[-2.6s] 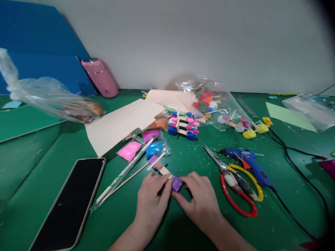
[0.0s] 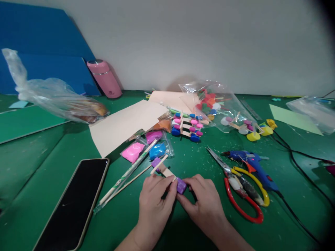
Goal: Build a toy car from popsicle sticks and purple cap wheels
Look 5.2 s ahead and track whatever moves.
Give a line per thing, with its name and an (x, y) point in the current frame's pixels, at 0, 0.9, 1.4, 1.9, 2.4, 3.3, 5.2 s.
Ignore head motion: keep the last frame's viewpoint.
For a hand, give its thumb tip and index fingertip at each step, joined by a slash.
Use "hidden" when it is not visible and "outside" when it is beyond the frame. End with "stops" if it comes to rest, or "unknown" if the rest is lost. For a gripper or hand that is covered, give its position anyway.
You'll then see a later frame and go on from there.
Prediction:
short wooden dowel piece: (174, 179) (174, 179) (175, 179) (174, 179) (174, 179) (172, 190) (192, 211)
left hand: (175, 182)/(177, 180) (176, 183)/(177, 181) (176, 182)/(178, 182) (176, 183)/(178, 182) (176, 182)/(178, 182) (170, 186)/(172, 177) (192, 214)/(188, 220)

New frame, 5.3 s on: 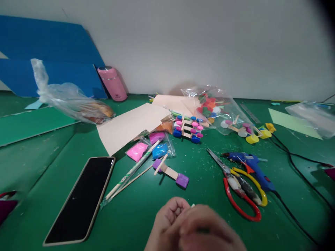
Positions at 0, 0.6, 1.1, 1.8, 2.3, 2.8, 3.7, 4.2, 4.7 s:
popsicle stick car chassis with purple ends: (171, 172) (171, 172) (171, 172) (171, 174) (175, 165) stops
short wooden dowel piece: (193, 206) (192, 200) (192, 195) hidden hidden hidden (196, 187) stops
long bare wooden chopstick: (130, 183) (130, 183) (134, 182) hidden hidden hidden (182, 215) (183, 220) (183, 222)
left hand: (191, 208)/(187, 214) (152, 186)/(154, 184) (135, 178)/(133, 186) unknown
right hand: (193, 231)/(184, 217) (194, 196)/(191, 204) (189, 196)/(187, 202) (184, 194)/(179, 195) (187, 181)/(183, 180) (191, 194)/(192, 198) (194, 182)/(192, 191) (193, 183)/(192, 191) (193, 184)/(195, 194)

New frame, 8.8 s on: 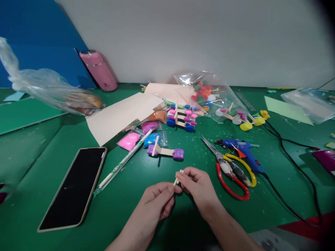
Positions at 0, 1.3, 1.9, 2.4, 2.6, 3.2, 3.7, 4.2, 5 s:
short wooden dowel piece: (180, 178) (180, 178) (180, 178) (180, 178) (179, 178) (179, 178) (179, 178) (179, 178) (195, 165)
right hand: (176, 173)/(181, 183) (176, 173)/(184, 185) (175, 173)/(183, 184) (176, 173)/(183, 184) (176, 173)/(183, 184) (176, 174)/(182, 185) (176, 173)/(182, 185) (175, 173)/(182, 184) (193, 167)/(197, 175)

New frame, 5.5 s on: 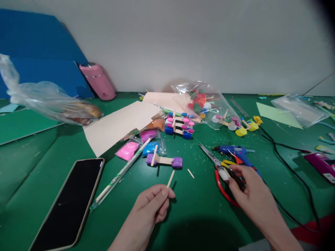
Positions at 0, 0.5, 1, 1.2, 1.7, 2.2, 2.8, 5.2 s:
long bare wooden chopstick: (161, 204) (158, 199) (154, 191) (158, 192) (160, 200) (158, 207) (158, 213) (154, 214)
scissors with red and yellow handles: (224, 173) (225, 179) (215, 201) (209, 212) (205, 214) (206, 223) (204, 224) hidden
left hand: (169, 187)/(175, 198) (165, 184)/(173, 192) (166, 183)/(169, 193) (170, 185)/(174, 195) (175, 196)/(183, 206) (174, 204)/(183, 216) (174, 205)/(184, 215) (169, 206)/(171, 214)
right hand: (229, 179)/(228, 170) (237, 193)/(232, 175) unknown

